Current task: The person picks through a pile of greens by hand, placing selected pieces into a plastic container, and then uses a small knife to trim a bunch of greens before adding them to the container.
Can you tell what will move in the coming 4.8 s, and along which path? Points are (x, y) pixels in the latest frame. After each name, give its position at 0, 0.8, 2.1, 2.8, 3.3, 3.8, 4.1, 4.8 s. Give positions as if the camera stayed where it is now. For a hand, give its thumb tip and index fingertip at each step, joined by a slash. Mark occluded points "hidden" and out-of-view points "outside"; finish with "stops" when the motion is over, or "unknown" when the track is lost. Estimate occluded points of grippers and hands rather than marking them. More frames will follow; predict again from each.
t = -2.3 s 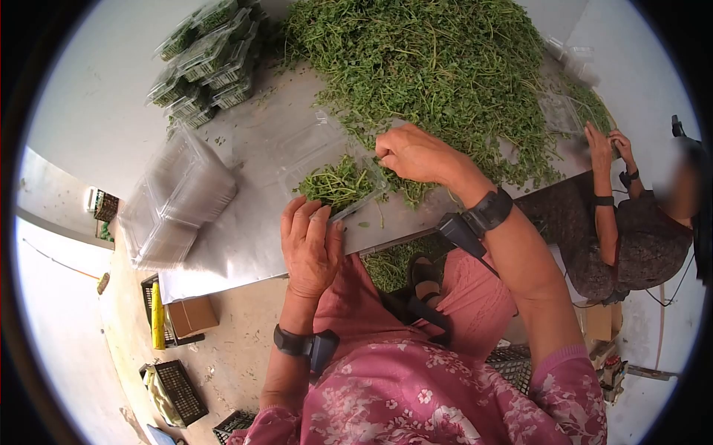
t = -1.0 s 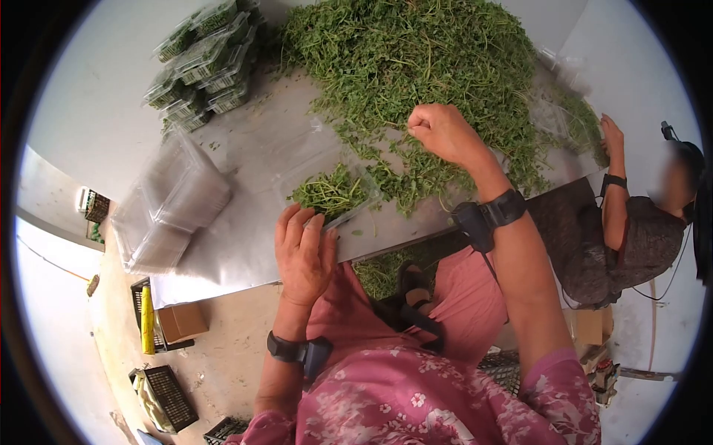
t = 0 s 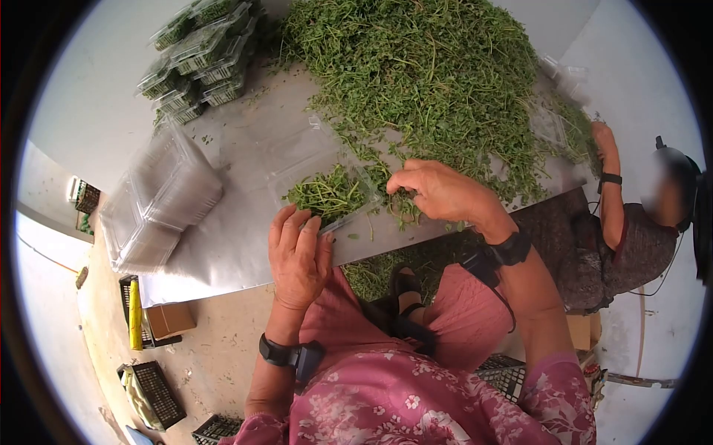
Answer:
left hand: (323, 234)/(318, 218) (322, 236)/(317, 219) (323, 236)/(315, 214) (324, 235)/(317, 217) (324, 235)/(316, 219) (324, 234)/(317, 218) (323, 234)/(318, 220) (324, 235)/(307, 206)
right hand: (418, 196)/(394, 190) (398, 192)/(396, 189) (407, 173)/(402, 168) (413, 193)/(409, 190) (446, 182)/(443, 174) (446, 196)/(448, 192) (451, 182)/(453, 182) (354, 168)/(354, 160)

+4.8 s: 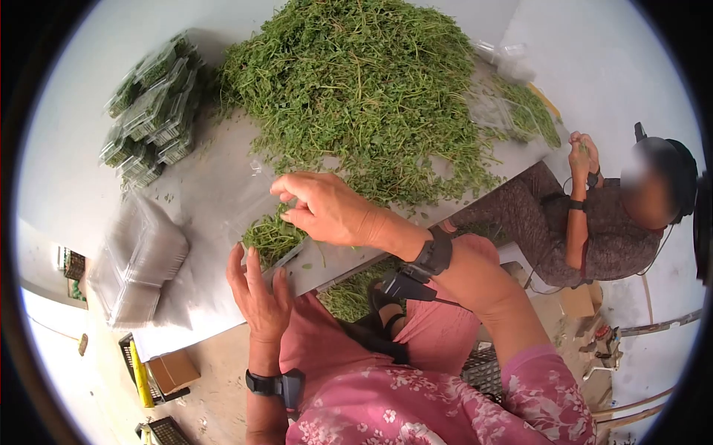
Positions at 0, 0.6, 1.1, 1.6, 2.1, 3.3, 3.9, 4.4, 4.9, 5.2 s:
thin green sprig: hidden hidden hidden hidden (315, 156) (335, 181) (279, 173) hidden hidden hidden
left hand: (279, 270)/(255, 247) (269, 271)/(263, 260) stops
right hand: (284, 206)/(283, 198) (356, 196)/(348, 194) (358, 167)/(353, 163) (347, 186)/(338, 183) (319, 161)/(317, 158) (350, 185)/(346, 183) (284, 164)/(284, 161) (326, 194)/(323, 194) (337, 149)/(338, 146) (338, 158)/(342, 156)

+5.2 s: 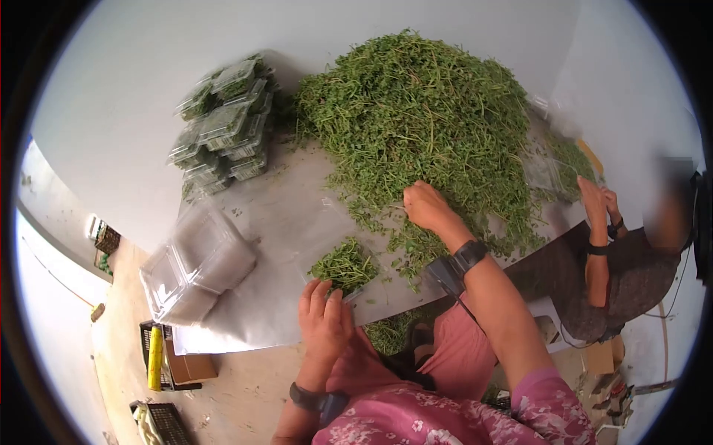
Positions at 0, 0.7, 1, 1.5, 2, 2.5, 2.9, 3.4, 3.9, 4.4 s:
short green stem: (405, 200) (377, 204) (344, 236) hidden hidden hidden hidden hidden hidden hidden
long pale green stem: hidden hidden hidden hidden hidden (425, 187) (393, 207) (370, 246) stops
left hand: (341, 304)/(339, 290) (341, 306)/(337, 291) (342, 306)/(334, 286) (364, 304)/(342, 275) (374, 300)/(359, 275) (373, 306)/(362, 280) (368, 302)/(355, 275) (366, 300)/(347, 274) (366, 304)/(354, 285) (364, 303)/(354, 284)
right hand: (407, 206)/(411, 205) (383, 206)/(378, 202) (349, 236)/(345, 231) (428, 178)/(429, 178) (442, 186)/(428, 173) (426, 191)/(427, 186) (396, 211)/(396, 205) (389, 208)/(388, 204) (417, 214)/(414, 213) (402, 204)/(402, 201)

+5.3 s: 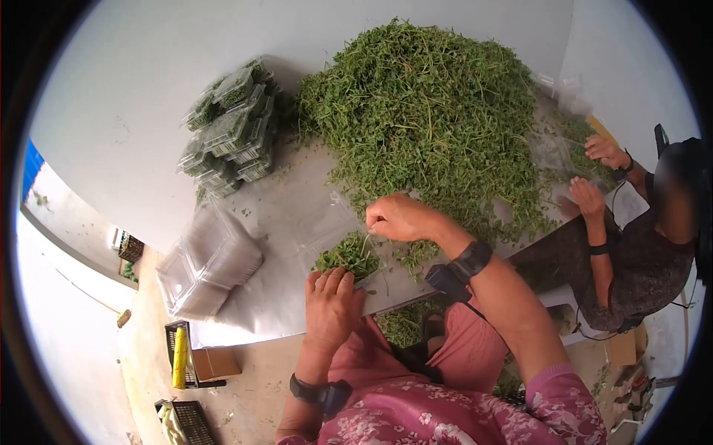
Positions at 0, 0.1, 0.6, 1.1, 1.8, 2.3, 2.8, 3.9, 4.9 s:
clump of loose leaf scraps: (419, 250) (419, 250) (419, 250) (419, 250) (419, 250) (419, 250) (419, 250) (436, 233) (504, 283)
left hand: (361, 293)/(351, 275) (360, 293)/(349, 274) (343, 274)/(329, 252) (338, 269)/(335, 260) (361, 291)/(355, 275) (355, 284)/(348, 271) (348, 282)/(342, 270) (353, 284)/(345, 271) (351, 287)/(341, 274)
right hand: (372, 232)/(375, 227) (375, 225)/(378, 222) (363, 229)/(365, 228) (373, 224)/(373, 221) (461, 202)/(466, 201) (455, 190)/(452, 186) (449, 195)/(447, 191) (394, 234)/(384, 230) (523, 248)/(522, 240)

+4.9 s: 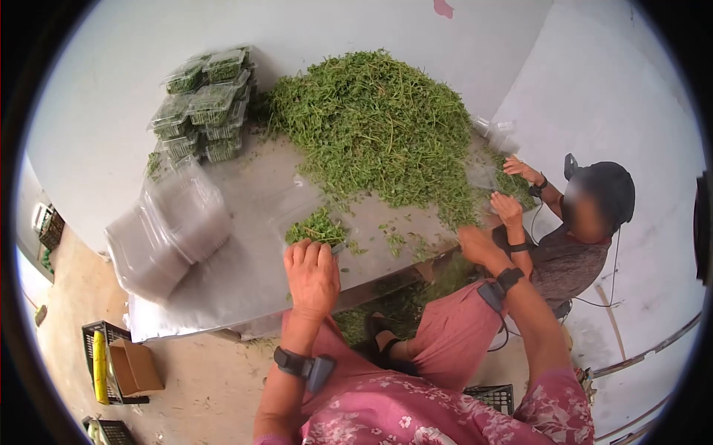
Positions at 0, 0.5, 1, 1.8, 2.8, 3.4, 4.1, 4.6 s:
right hand: (463, 243)/(461, 237) (376, 243)/(375, 239) (451, 242)/(452, 242) (363, 180)/(363, 165) (394, 180)/(393, 182) (379, 202)/(382, 202) (394, 212)/(398, 210) (402, 197)/(399, 194)

